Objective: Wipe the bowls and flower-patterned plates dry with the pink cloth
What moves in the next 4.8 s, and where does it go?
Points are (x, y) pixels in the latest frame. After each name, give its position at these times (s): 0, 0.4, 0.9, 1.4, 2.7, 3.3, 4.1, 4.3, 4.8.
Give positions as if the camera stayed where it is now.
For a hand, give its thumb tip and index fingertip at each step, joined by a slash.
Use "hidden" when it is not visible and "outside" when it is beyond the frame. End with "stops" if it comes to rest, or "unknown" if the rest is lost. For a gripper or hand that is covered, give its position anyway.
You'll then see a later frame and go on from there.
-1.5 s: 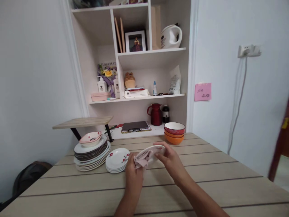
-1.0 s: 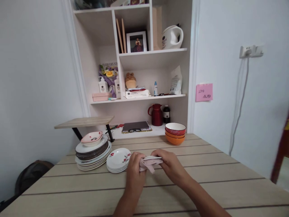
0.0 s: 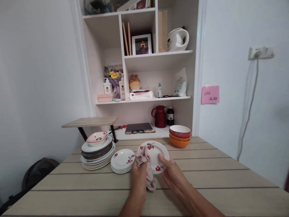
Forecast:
small white plate with red flowers: (154, 157) (156, 158) (154, 157) (156, 152) (151, 154) (157, 159) (159, 162) (155, 162) (152, 162)
pink cloth: (145, 165) (150, 164) (145, 162) (146, 164) (141, 160) (149, 165) (153, 165) (151, 166) (141, 163)
left hand: (147, 157)/(145, 154) (146, 164)/(149, 160) (146, 161)/(145, 156) (149, 161)/(146, 155) (143, 161)/(141, 155) (146, 165)/(147, 157) (147, 165)/(150, 163) (146, 167)/(150, 163) (144, 157)/(141, 153)
right hand: (159, 153)/(156, 148) (162, 158)/(158, 151) (158, 159)/(157, 159) (160, 154)/(157, 149) (157, 158)/(157, 147) (160, 161)/(155, 160) (163, 163)/(156, 155) (163, 165)/(152, 161) (157, 158)/(154, 152)

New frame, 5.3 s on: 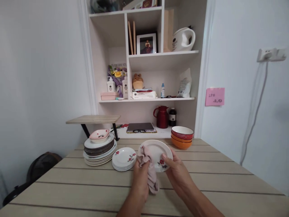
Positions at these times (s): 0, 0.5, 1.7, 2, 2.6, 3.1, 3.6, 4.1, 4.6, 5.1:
small white plate with red flowers: (155, 156) (159, 166) (151, 173) (149, 176) (159, 160) (156, 164) (153, 166) (152, 164) (157, 161) (157, 161)
pink cloth: (148, 166) (158, 173) (124, 156) (146, 156) (161, 165) (158, 166) (157, 164) (162, 172) (160, 168) (158, 163)
left hand: (150, 157)/(146, 152) (150, 166)/(157, 163) (124, 153)/(119, 149) (143, 159)/(141, 149) (155, 168)/(159, 163) (151, 169)/(157, 164) (151, 165)/(156, 160) (156, 172)/(165, 167) (151, 170)/(159, 167) (154, 167)/(157, 164)
right hand: (163, 154)/(162, 148) (166, 165)/(157, 162) (154, 162)/(151, 158) (153, 162)/(150, 161) (167, 154)/(163, 151) (162, 155)/(160, 154) (161, 155)/(157, 155) (162, 152)/(153, 158) (165, 152)/(161, 152) (164, 153)/(161, 151)

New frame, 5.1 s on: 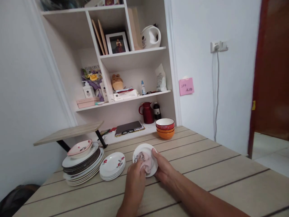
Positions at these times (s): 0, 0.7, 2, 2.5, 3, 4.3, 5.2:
small white plate with red flowers: (145, 160) (143, 166) (140, 165) (139, 167) (140, 159) (142, 170) (142, 168)
pink cloth: (146, 162) (141, 161) (137, 160) (142, 162) (149, 166) (142, 162) (147, 165)
left hand: (142, 167)/(146, 162) (134, 163)/(134, 158) (135, 162)/(137, 157) (139, 163)/(143, 157) (145, 169)/(150, 162) (138, 166)/(141, 156) (142, 172)/(149, 166)
right hand: (151, 149)/(148, 149) (146, 153)/(143, 153) (146, 152)/(142, 152) (145, 151)/(136, 158) (149, 147)/(140, 155) (143, 153)/(139, 158) (148, 148)/(140, 159)

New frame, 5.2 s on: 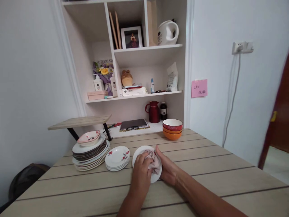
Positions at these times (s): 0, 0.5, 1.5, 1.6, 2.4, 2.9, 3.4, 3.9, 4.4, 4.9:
small white plate with red flowers: (147, 164) (142, 164) (142, 169) (141, 167) (144, 159) (151, 150) (143, 162) (144, 160) (146, 158) (148, 154)
pink cloth: (152, 162) (143, 156) (141, 153) (140, 152) (149, 159) (149, 158) (142, 156) (148, 158) (150, 160) (154, 162)
left hand: (147, 167)/(154, 163) (141, 158)/(141, 151) (137, 157)/(142, 149) (136, 156)/(139, 148) (147, 161)/(153, 155) (145, 162)/(150, 155) (137, 158)/(139, 150) (143, 162)/(148, 153) (146, 163)/(150, 153) (148, 166)/(153, 157)
right hand: (154, 146)/(146, 155) (147, 163)/(138, 150) (148, 154)/(138, 153) (146, 155)/(137, 153) (153, 145)/(142, 152) (160, 141)/(147, 144) (151, 147)/(140, 151) (151, 148)/(143, 151) (153, 146)/(146, 149) (154, 145)/(147, 149)

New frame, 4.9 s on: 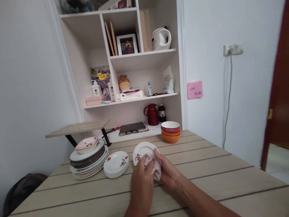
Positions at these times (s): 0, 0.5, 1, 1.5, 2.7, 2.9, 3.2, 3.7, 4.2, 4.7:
small white plate with red flowers: (146, 158) (146, 163) (139, 174) (150, 154) (140, 170) (142, 162) (139, 175) (151, 151) (149, 155) (141, 170)
pink cloth: (153, 166) (144, 162) (138, 160) (141, 159) (142, 161) (151, 164) (139, 159) (137, 162) (135, 157) (138, 159)
left hand: (147, 170)/(152, 161) (141, 168)/(143, 160) (134, 163)/(137, 154) (140, 164)/(143, 155) (139, 165)/(144, 155) (147, 169)/(154, 160) (136, 163)/(138, 153) (135, 165)/(139, 158) (134, 161)/(136, 152) (135, 163)/(137, 153)
right hand: (152, 149)/(145, 153) (151, 151)/(143, 154) (145, 157)/(135, 159) (158, 144)/(146, 147) (149, 152)/(135, 157) (155, 148)/(141, 158) (146, 159)/(135, 157) (159, 143)/(151, 142) (158, 144)/(147, 145) (148, 154)/(137, 156)

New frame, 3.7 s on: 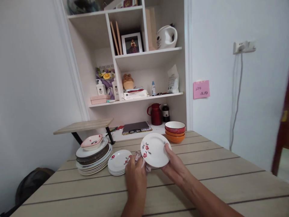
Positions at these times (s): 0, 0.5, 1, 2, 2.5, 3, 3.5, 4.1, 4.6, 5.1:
small white plate with red flowers: (155, 150) (153, 154) (145, 169) (148, 160) (154, 156) (149, 164) (147, 168) (147, 167) (146, 173) (153, 159)
pink cloth: (141, 161) (140, 155) (142, 158) (159, 167) (151, 163) (143, 162) (142, 162) (142, 160) (147, 162) (149, 164)
left hand: (139, 163)/(143, 157) (138, 160)/(140, 150) (139, 161)/(141, 152) (154, 172)/(161, 161) (147, 170)/(153, 159) (141, 165)/(143, 156) (140, 163)/(141, 154) (140, 163)/(142, 155) (143, 165)/(147, 155) (146, 168)/(150, 159)
right hand: (164, 142)/(155, 142) (162, 144)/(151, 144) (152, 153)/(141, 155) (157, 148)/(148, 157) (160, 145)/(148, 151) (157, 148)/(145, 153) (152, 153)/(147, 154) (151, 154)/(146, 153) (151, 154)/(140, 158) (159, 148)/(151, 149)

